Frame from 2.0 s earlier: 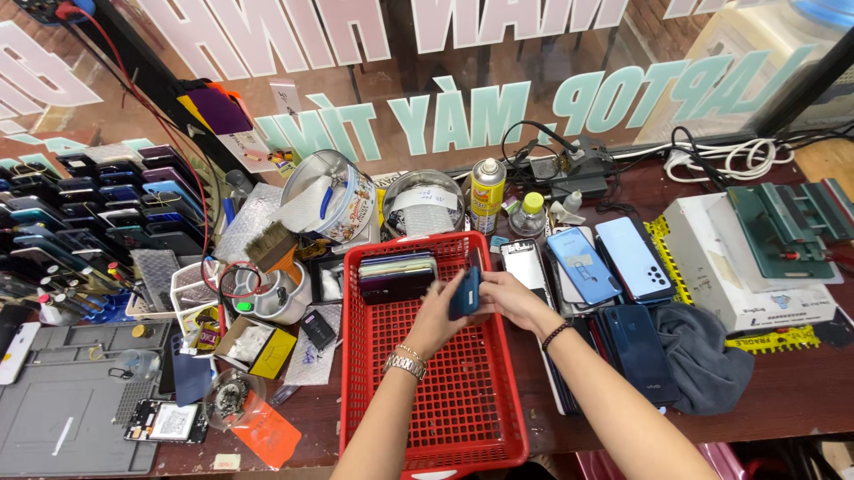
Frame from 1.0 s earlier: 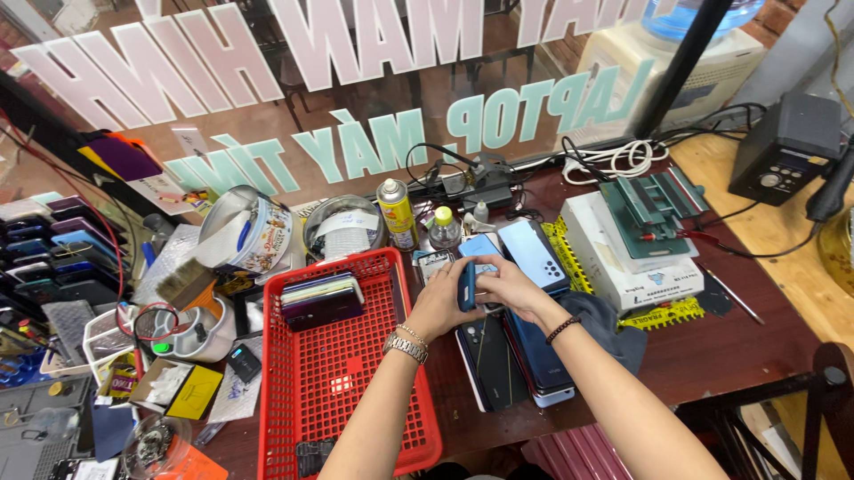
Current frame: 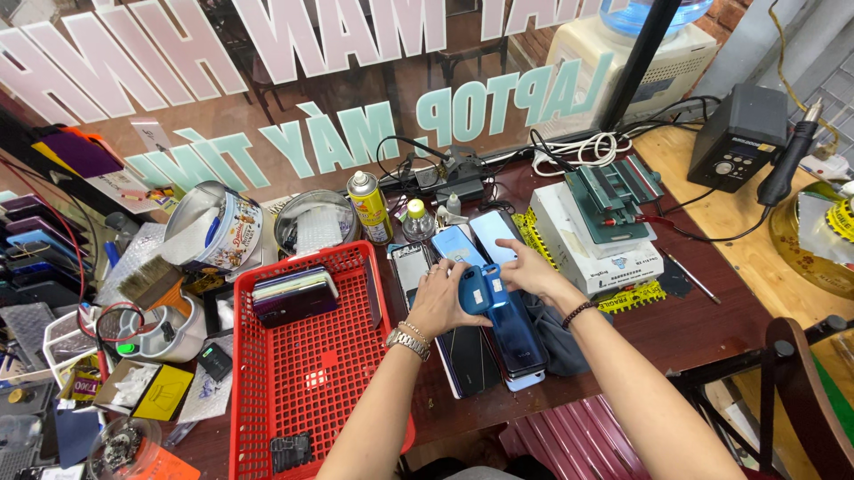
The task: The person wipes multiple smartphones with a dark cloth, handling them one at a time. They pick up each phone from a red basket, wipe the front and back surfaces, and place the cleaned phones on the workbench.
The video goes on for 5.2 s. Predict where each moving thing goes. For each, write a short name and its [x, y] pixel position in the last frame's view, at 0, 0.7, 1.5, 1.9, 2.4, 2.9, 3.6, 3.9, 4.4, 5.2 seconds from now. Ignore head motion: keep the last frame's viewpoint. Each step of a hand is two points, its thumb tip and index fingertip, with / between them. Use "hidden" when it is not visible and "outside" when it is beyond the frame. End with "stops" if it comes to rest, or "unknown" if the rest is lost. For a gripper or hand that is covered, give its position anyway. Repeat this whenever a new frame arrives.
teal phone back cover: [472, 291] [457, 330] [412, 322] [346, 324] [333, 321] [340, 325] [332, 315] stops
glossy bright blue phone back cover: [495, 285] [478, 305] [488, 268] stops
dark navy phone back cover: [516, 333] [516, 333] [516, 333] [516, 333] [516, 333] [516, 333] [539, 310] [530, 309] [531, 297] [535, 299]
dark grey cloth: [560, 340] [560, 340] [560, 340] [560, 340] [560, 340] [560, 340] [560, 340] [590, 328] [571, 295] [554, 277]
left hand: [487, 329]/[467, 267] [464, 280]/[453, 284] [364, 296]/[408, 290] [330, 330]/[333, 336] [352, 339]/[337, 334] [374, 323]/[355, 316] [513, 302]/[520, 308] [495, 281]/[527, 289] [478, 264]/[526, 277] [528, 282]/[528, 283]
right hand: [503, 276]/[498, 245] [488, 270]/[488, 256] [462, 283]/[465, 264] [386, 323]/[378, 314] [380, 314]/[376, 302] [422, 298]/[425, 290] [518, 327]/[550, 293] [552, 290]/[564, 279] [564, 293]/[575, 271] [541, 254]/[541, 244]

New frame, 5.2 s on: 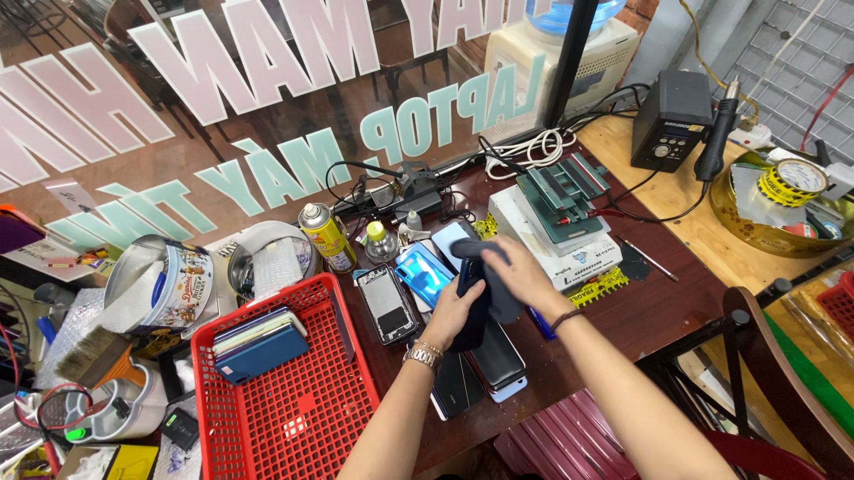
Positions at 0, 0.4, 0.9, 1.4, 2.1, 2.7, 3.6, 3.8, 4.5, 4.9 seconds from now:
dark navy phone back cover: [470, 304] [445, 261] [442, 279] [436, 306] [283, 341] [283, 343] [266, 356] stops
black phone back cover: [498, 356] [498, 356] [498, 356] [498, 356] [498, 356] [498, 356] [484, 322] [486, 323] [455, 323] [472, 321]
dark grey cloth: [491, 277] [469, 274] [489, 319] [540, 329] [540, 329] [540, 329] [540, 329] [540, 329] [522, 317] [504, 309]
left hand: [480, 283]/[482, 284] [430, 245]/[457, 246] [405, 252]/[440, 248] [453, 281]/[452, 279] [300, 347]/[299, 337] [291, 353]/[293, 339] [463, 318]/[458, 310] [470, 316]/[467, 312] [442, 302]/[449, 299] [439, 288]/[472, 287]
right hand: [487, 253]/[487, 242] [462, 290]/[464, 260] [493, 317]/[490, 297] [471, 269]/[468, 246] [354, 327]/[350, 317] [352, 335]/[357, 314] [487, 337]/[514, 304] [483, 334]/[511, 299] [523, 333]/[526, 312] [498, 296]/[505, 272]

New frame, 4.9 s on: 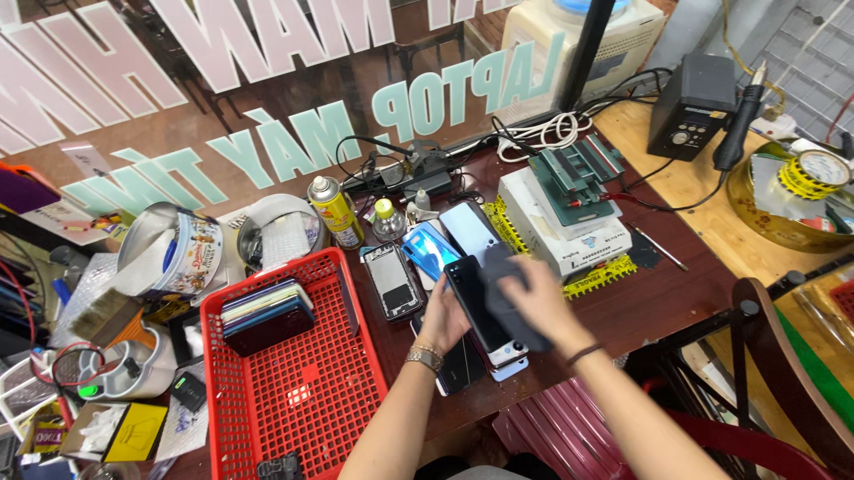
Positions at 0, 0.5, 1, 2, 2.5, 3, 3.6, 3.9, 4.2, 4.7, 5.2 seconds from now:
black phone back cover: [476, 304] [482, 289] [479, 285] [464, 284] [464, 267] [477, 286] [423, 282] [370, 291] [351, 283] [360, 282] [363, 285]
dark grey cloth: [510, 293] [519, 293] [510, 297] [482, 268] [506, 285] [484, 252] [531, 293] stops
left hand: [444, 272]/[478, 273] [478, 269]/[485, 257] [481, 271]/[474, 258] [449, 255]/[473, 258] [441, 243]/[465, 241] [460, 248]/[479, 248] [426, 275]/[416, 263] [378, 294]/[360, 286] [369, 305]/[368, 293] [378, 290]/[382, 281] [370, 291]/[353, 290]
right hand: [504, 282]/[512, 259] [504, 257]/[505, 248] [488, 285]/[493, 253] [465, 262]/[469, 234] [494, 268]/[495, 244] [483, 274]/[479, 238] [457, 280]/[450, 269] [395, 295]/[390, 277] [376, 307]/[371, 284] [384, 311]/[382, 311] [443, 283]/[450, 259]

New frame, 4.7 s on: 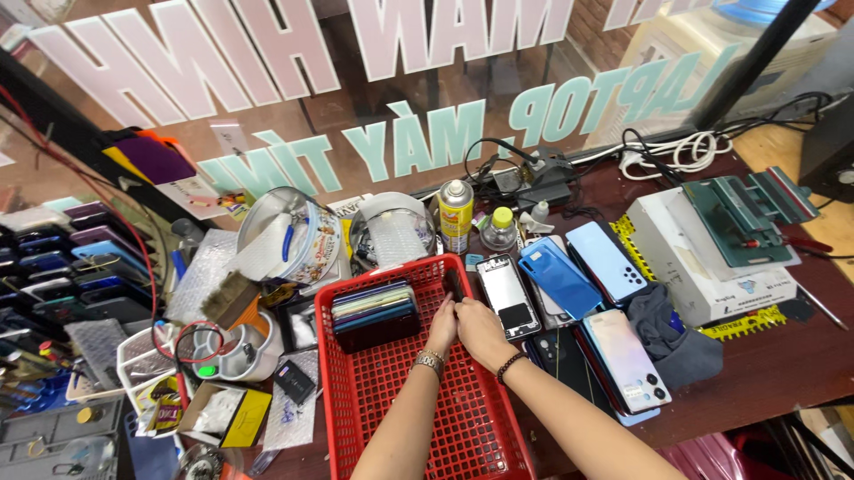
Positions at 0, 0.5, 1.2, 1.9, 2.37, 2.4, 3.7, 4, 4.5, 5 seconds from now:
glossy bright blue phone back cover: [559, 277] [552, 265] [540, 286] [623, 333] [639, 326] [640, 326] [611, 315] [605, 306] [585, 298] [458, 301]
dark grey cloth: [674, 339] [674, 339] [674, 339] [625, 278] [651, 281] [658, 275] [649, 279] [646, 276] [647, 347] [669, 347]
left hand: [453, 294]/[455, 284] [444, 292]/[424, 289] [514, 278]/[521, 272] [562, 272]/[588, 276] [569, 267]/[608, 281] [573, 268]/[612, 284] [588, 288]/[594, 277] [563, 270]/[581, 269] [554, 267]/[554, 256] [437, 285]/[422, 277]
right hand: [462, 317]/[458, 316] [528, 297]/[539, 272] [558, 305]/[563, 280] [588, 278]/[599, 249] [615, 285]/[626, 255] [621, 278]/[634, 250] [619, 267]/[627, 240] [609, 269]/[620, 241] [606, 315]/[612, 301] [469, 304]/[467, 280]

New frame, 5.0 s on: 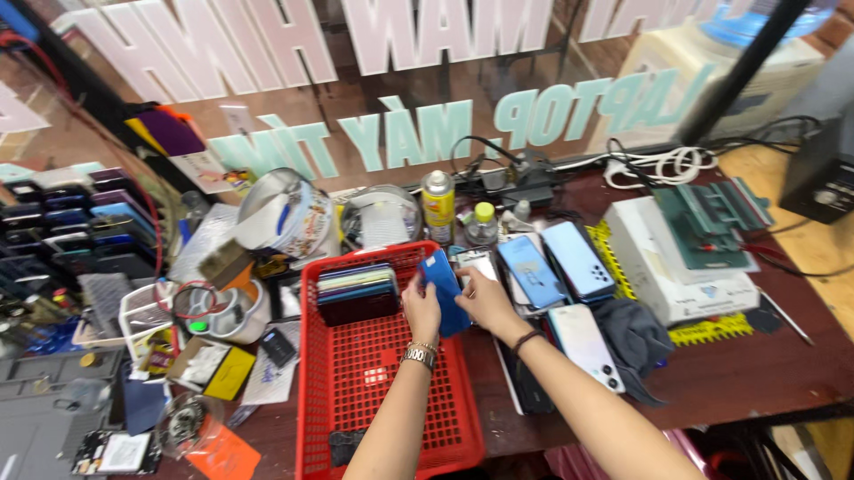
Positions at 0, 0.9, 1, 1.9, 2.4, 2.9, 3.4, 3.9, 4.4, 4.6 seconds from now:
pearl white phone back cover: [586, 348] [586, 348] [586, 348] [589, 345] [559, 309] [566, 269] [575, 300] [589, 311] [574, 302] [555, 290]
dark grey cloth: [634, 343] [634, 343] [634, 343] [634, 343] [620, 345] [589, 296] [631, 274] [636, 267] [627, 324] [648, 330]
left hand: [431, 280]/[418, 271] [431, 283]/[430, 283] [439, 283]/[427, 273] [543, 330]/[529, 318] [530, 298]/[537, 287] [532, 270]/[556, 272] [539, 279]/[562, 277] [572, 320]/[574, 288] [558, 316]/[566, 291] [541, 296]/[544, 280]
right hand: [459, 299]/[459, 276] [475, 294]/[481, 287] [519, 291]/[527, 286] [582, 328]/[586, 325] [598, 370]/[597, 318] [566, 326]/[559, 296] [598, 284]/[603, 264] [587, 289]/[597, 268] [590, 313]/[596, 302] [572, 287]/[569, 289]

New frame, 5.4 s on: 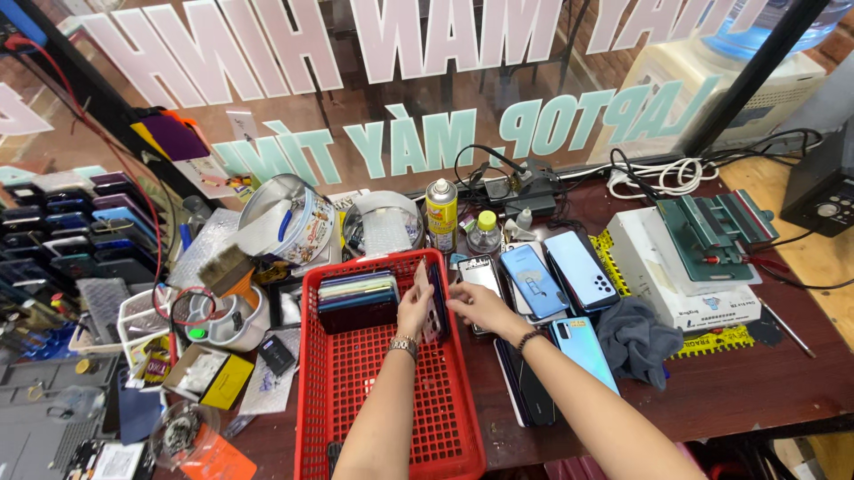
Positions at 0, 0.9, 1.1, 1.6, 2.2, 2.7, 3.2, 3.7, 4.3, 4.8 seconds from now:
pearl white phone back cover: [426, 299] [455, 288] [435, 306] [435, 306] [435, 306] [435, 306] [435, 306] [435, 306] [435, 306] hidden
pale blue phone back cover: [579, 267] [579, 267] [592, 270] [580, 269] [560, 290] [618, 322] [632, 334] [628, 322] [526, 266] [424, 286]
dark grey cloth: [638, 340] [638, 340] [638, 340] [638, 340] [616, 347] [634, 315] [656, 311] [638, 290] [620, 343] [620, 343]
left hand: [435, 280]/[418, 279] [459, 282]/[436, 264] [521, 296]/[517, 283] [544, 289]/[531, 284] [524, 283]/[530, 279] [562, 295]/[584, 300] [573, 316]/[588, 309] [572, 300]/[585, 291] [502, 262]/[488, 248] [412, 292]/[413, 281]
right hand: [447, 305]/[446, 294] [575, 308]/[582, 307] [579, 312]/[588, 297] [549, 311]/[576, 276] [595, 366]/[602, 323] [583, 323]/[591, 285] [616, 281]/[621, 259] [608, 296]/[619, 265] [524, 271]/[522, 260] [440, 292]/[445, 272]

